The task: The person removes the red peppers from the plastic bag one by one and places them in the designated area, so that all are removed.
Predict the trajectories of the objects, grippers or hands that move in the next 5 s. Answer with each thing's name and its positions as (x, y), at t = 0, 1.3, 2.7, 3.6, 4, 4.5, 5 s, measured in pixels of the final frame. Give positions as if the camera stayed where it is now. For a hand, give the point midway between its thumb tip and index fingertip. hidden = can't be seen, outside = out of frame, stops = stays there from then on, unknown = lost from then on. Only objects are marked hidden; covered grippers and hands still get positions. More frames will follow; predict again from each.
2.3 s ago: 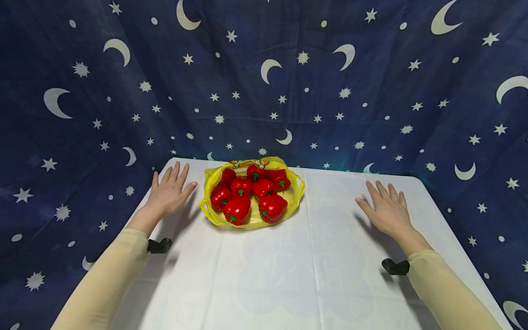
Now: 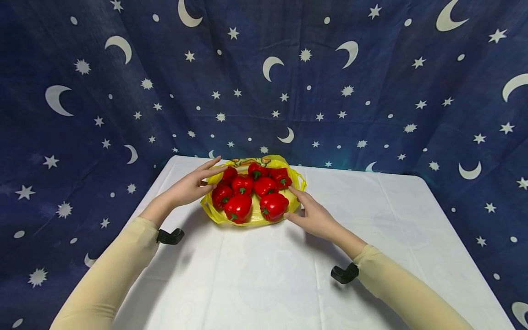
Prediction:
red bell pepper: (274, 206) (274, 207) (279, 202) (282, 201) (282, 201) (283, 201) (288, 196)

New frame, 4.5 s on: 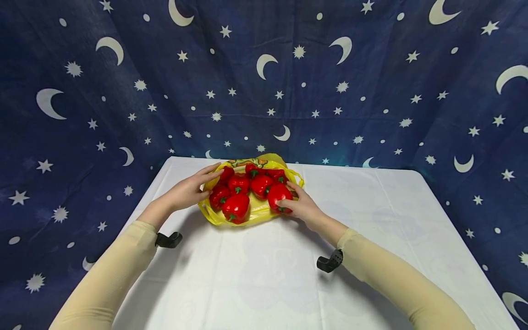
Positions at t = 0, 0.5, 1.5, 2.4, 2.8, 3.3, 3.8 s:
red bell pepper: (280, 199) (285, 195) (323, 178) (335, 176) stops
right hand: (283, 193) (288, 191) (328, 174) (340, 171) stops

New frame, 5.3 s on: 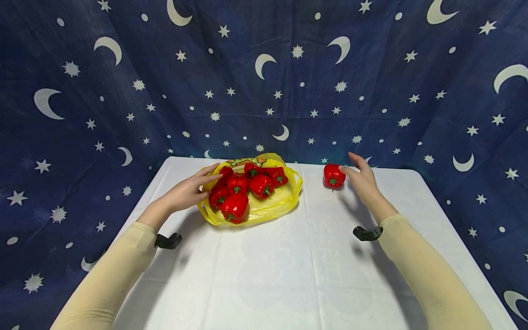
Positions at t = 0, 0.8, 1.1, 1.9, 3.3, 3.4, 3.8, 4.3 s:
right hand: (349, 159) (317, 167) (300, 173) (264, 192) (244, 204) stops

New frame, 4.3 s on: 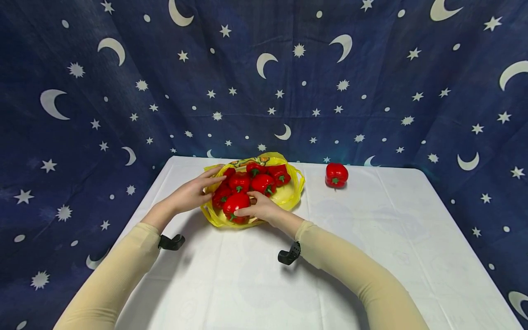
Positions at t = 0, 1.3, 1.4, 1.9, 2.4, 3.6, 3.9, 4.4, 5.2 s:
red bell pepper: (237, 208) (254, 195) (260, 193) (284, 186) (311, 178) (366, 168) (368, 171) (366, 177) (365, 177)
right hand: (242, 203) (261, 192) (266, 189) (290, 181) (319, 172) (374, 162) (376, 164) (374, 169) (373, 170)

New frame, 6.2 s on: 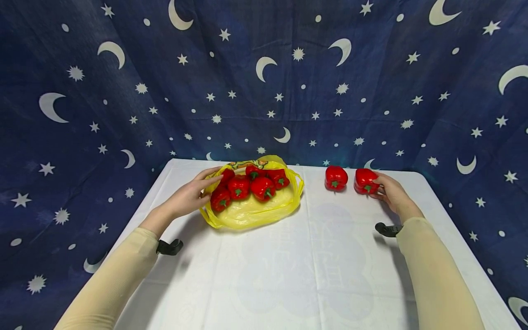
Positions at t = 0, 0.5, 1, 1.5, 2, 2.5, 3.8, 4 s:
right hand: (377, 176) (381, 176) (392, 169) (368, 163) (334, 171) (298, 182) (268, 189) (268, 189)

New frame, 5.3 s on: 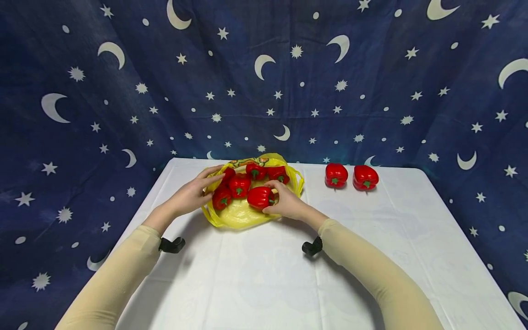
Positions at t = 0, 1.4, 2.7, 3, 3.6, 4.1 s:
red bell pepper: (261, 197) (261, 197) (276, 190) (288, 184) (327, 173) (358, 163)
right hand: (265, 198) (262, 197) (279, 189) (293, 184) (332, 170) (363, 161)

